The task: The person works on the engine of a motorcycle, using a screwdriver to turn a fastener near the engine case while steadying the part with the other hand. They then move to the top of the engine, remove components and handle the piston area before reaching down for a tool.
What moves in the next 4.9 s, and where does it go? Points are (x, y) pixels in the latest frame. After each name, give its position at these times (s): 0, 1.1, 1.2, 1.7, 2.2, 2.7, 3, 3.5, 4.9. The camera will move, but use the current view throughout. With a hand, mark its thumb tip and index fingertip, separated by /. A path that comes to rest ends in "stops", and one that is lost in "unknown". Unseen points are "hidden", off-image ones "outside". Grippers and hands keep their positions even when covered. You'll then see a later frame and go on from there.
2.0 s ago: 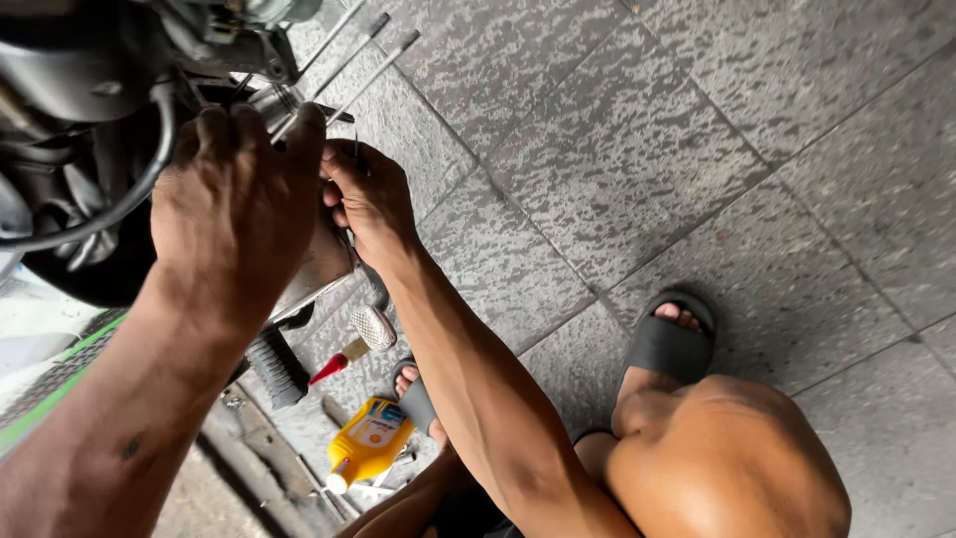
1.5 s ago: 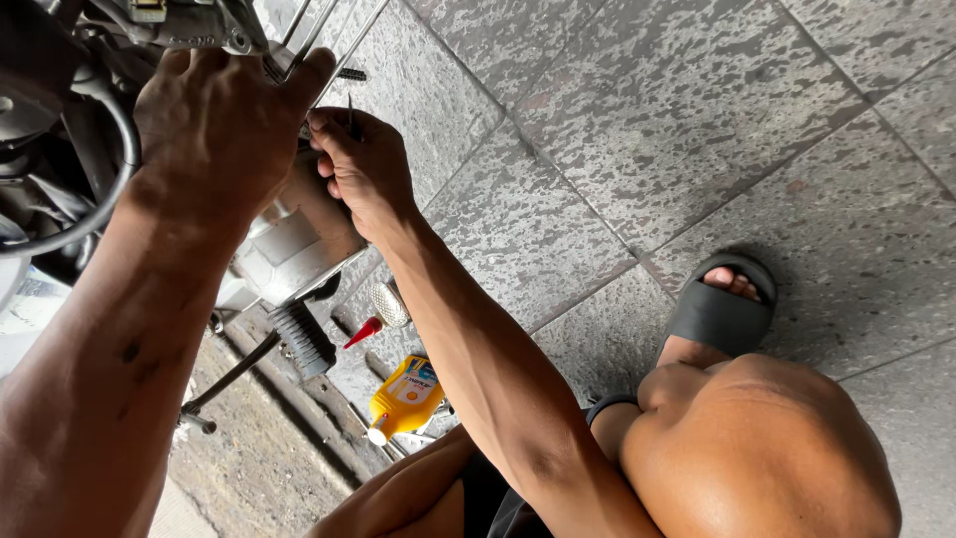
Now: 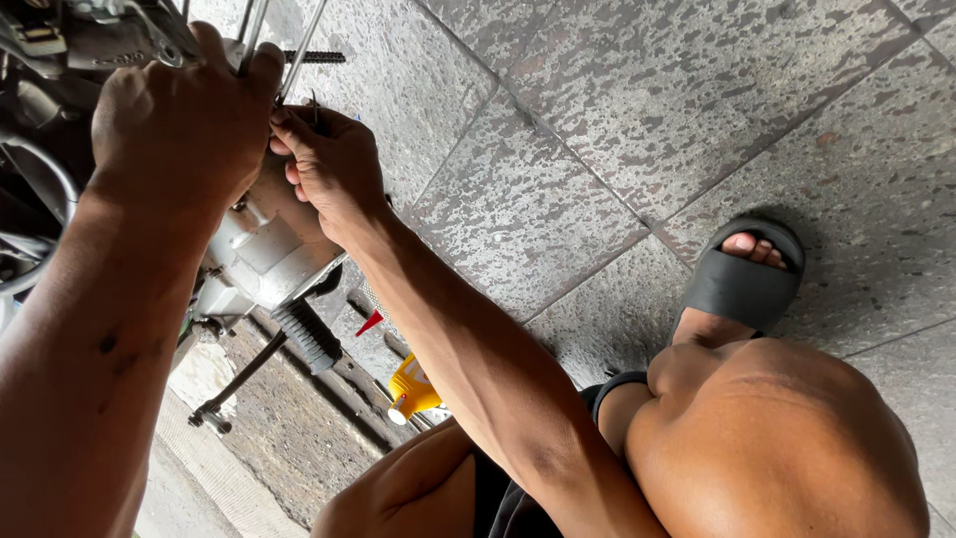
small yellow-handled screwdriver: (315, 114) (307, 116) (308, 116) (308, 111) (295, 114) (303, 151) (299, 143) hidden hidden
left hand: (248, 97)/(241, 67) (242, 113)/(235, 72) (241, 112)/(233, 72) (232, 112)/(226, 76) (230, 109)/(215, 80) (232, 97)/(219, 69) (239, 94)/(221, 71) (242, 85)/(241, 61) (240, 77)/(237, 69)
right hand: (247, 77)/(245, 93) (249, 76)/(239, 84) (248, 78)/(238, 82) (238, 65)/(226, 80) (286, 87)/(269, 86) (272, 124)/(281, 123) (256, 107)/(256, 79) (259, 80)/(253, 82) (283, 137)/(276, 110)

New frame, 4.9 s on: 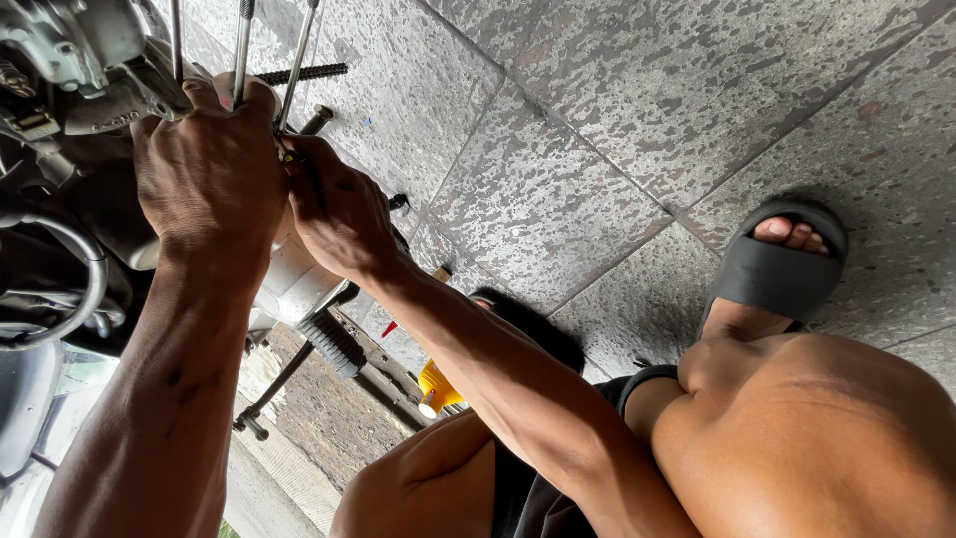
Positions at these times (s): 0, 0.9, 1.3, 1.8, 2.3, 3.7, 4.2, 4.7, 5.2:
small yellow-handled screwdriver: hidden hidden hidden hidden hidden hidden hidden (319, 113) (324, 76)
left hand: (248, 109)/(245, 101) (244, 106)/(249, 105) (249, 108)/(246, 108) (252, 118)/(245, 97) (251, 135)/(253, 93) (293, 117)/(305, 125) (176, 156)/(204, 102) (394, 181)/(387, 128) (390, 84)/(395, 65)
right hand: (294, 162)/(286, 135) (292, 158)/(294, 176) (293, 155)/(282, 148) (286, 152)/(272, 153) (259, 175)/(270, 158) (208, 176)/(246, 182) (224, 134)/(270, 162) (303, 102)/(309, 128) (282, 41)/(306, 86)

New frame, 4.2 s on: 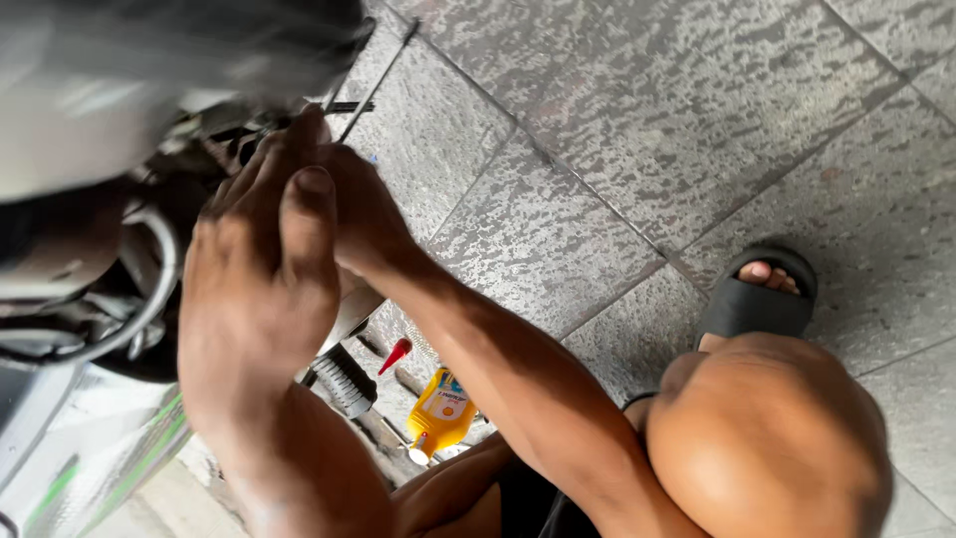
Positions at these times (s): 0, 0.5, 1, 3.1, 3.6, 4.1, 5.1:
small yellow-handled screwdriver: hidden (366, 140) (388, 105) hidden hidden hidden (408, 111)
left hand: (299, 159)/(307, 113) (423, 212)/(417, 162) (430, 121)/(434, 104) (505, 336)/(517, 341) (424, 286)/(441, 282) (356, 112)/(381, 96) (389, 78)/(398, 64)
right hand: (268, 153)/(302, 186) (350, 129)/(352, 154) (347, 69)/(363, 113) unknown

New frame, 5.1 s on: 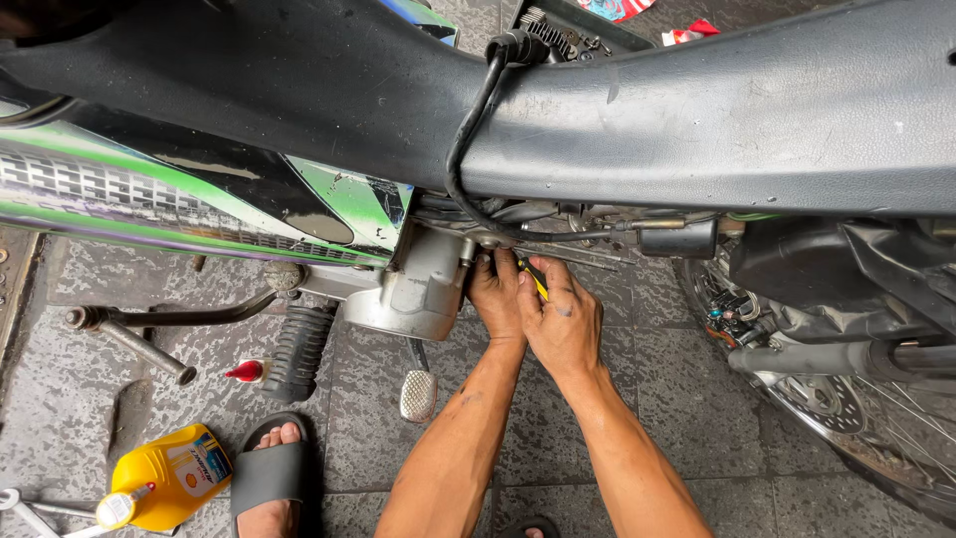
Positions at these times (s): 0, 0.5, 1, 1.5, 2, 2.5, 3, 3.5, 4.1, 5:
small yellow-handled screwdriver: (536, 284) (529, 271) (537, 259) (554, 257) (555, 263) (544, 274) (546, 268) stops
left hand: (503, 246)/(508, 246) (506, 248)/(513, 247) (535, 258)/(532, 254) (551, 270)/(541, 243) (540, 258)/(537, 249) (532, 259)/(528, 252) (516, 260)/(526, 259) (517, 256)/(526, 259) (515, 258)/(519, 249) (511, 252)/(521, 250)
right hand: (525, 275)/(538, 261) (518, 264)/(532, 254) (521, 247)/(525, 248) (531, 236)/(550, 238) (529, 250)/(555, 246) (527, 263)/(542, 250) (523, 258)/(538, 253) (527, 254)/(537, 255) (528, 258)/(537, 268) (525, 254)/(524, 247)

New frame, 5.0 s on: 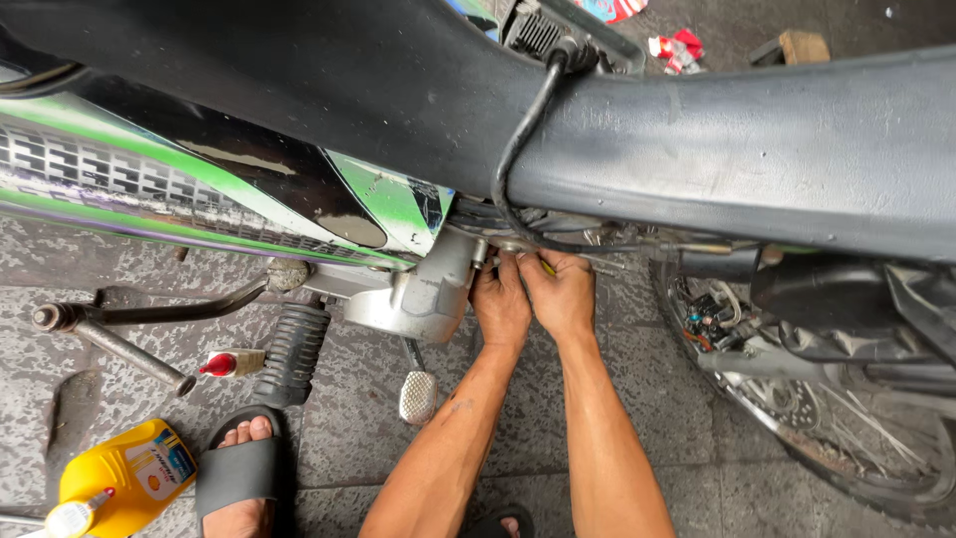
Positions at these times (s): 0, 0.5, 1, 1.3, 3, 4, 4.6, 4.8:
left hand: (508, 250)/(515, 249) (510, 250)/(517, 246) (525, 260)/(524, 254) (355, 305)/(358, 304) (505, 238)/(492, 218) (494, 239)/(495, 219) (490, 237)/(498, 222) (490, 236)/(501, 223)
right hand: (525, 254)/(522, 247) (525, 253)/(522, 253) (528, 255)/(532, 250) (461, 206)/(477, 203) unknown

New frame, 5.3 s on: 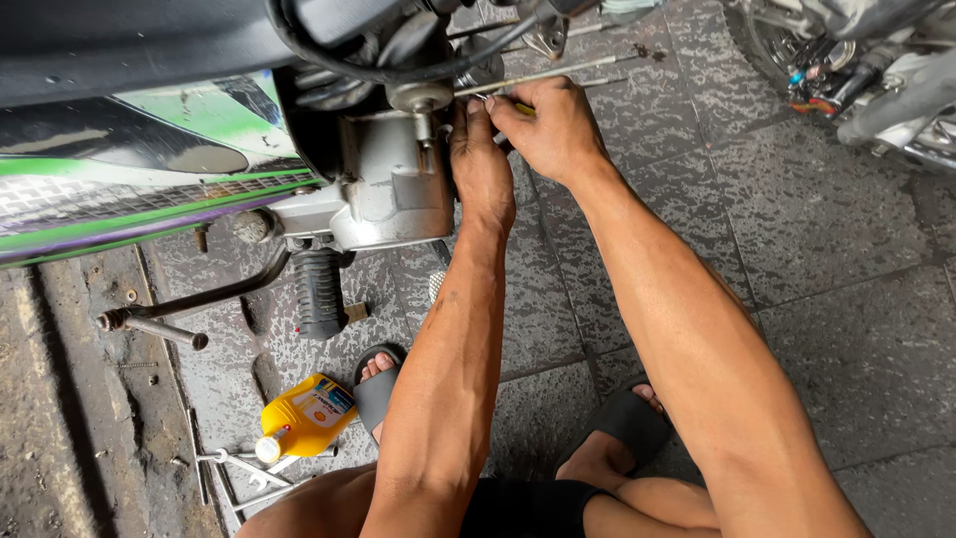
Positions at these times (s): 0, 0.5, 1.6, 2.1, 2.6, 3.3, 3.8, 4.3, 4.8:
small yellow-handled screwdriver: (521, 108) (519, 117) (511, 117) (516, 115) (509, 117) (500, 119) hidden hidden hidden
left hand: (471, 98)/(487, 81) (474, 103)/(491, 87) (500, 152)/(485, 123) (478, 101)/(505, 94) (480, 94)/(502, 94) (468, 97)/(493, 112) (467, 101)/(490, 105) (486, 91)/(501, 87) (481, 90)/(499, 70)
right hand: (486, 98)/(490, 101) (492, 107)/(504, 119) (520, 115)/(522, 136) (516, 121)/(514, 124) (504, 122)/(509, 123) (510, 103)/(504, 135) (506, 105)/(494, 119) (494, 99)/(494, 92) (501, 102)/(501, 102)

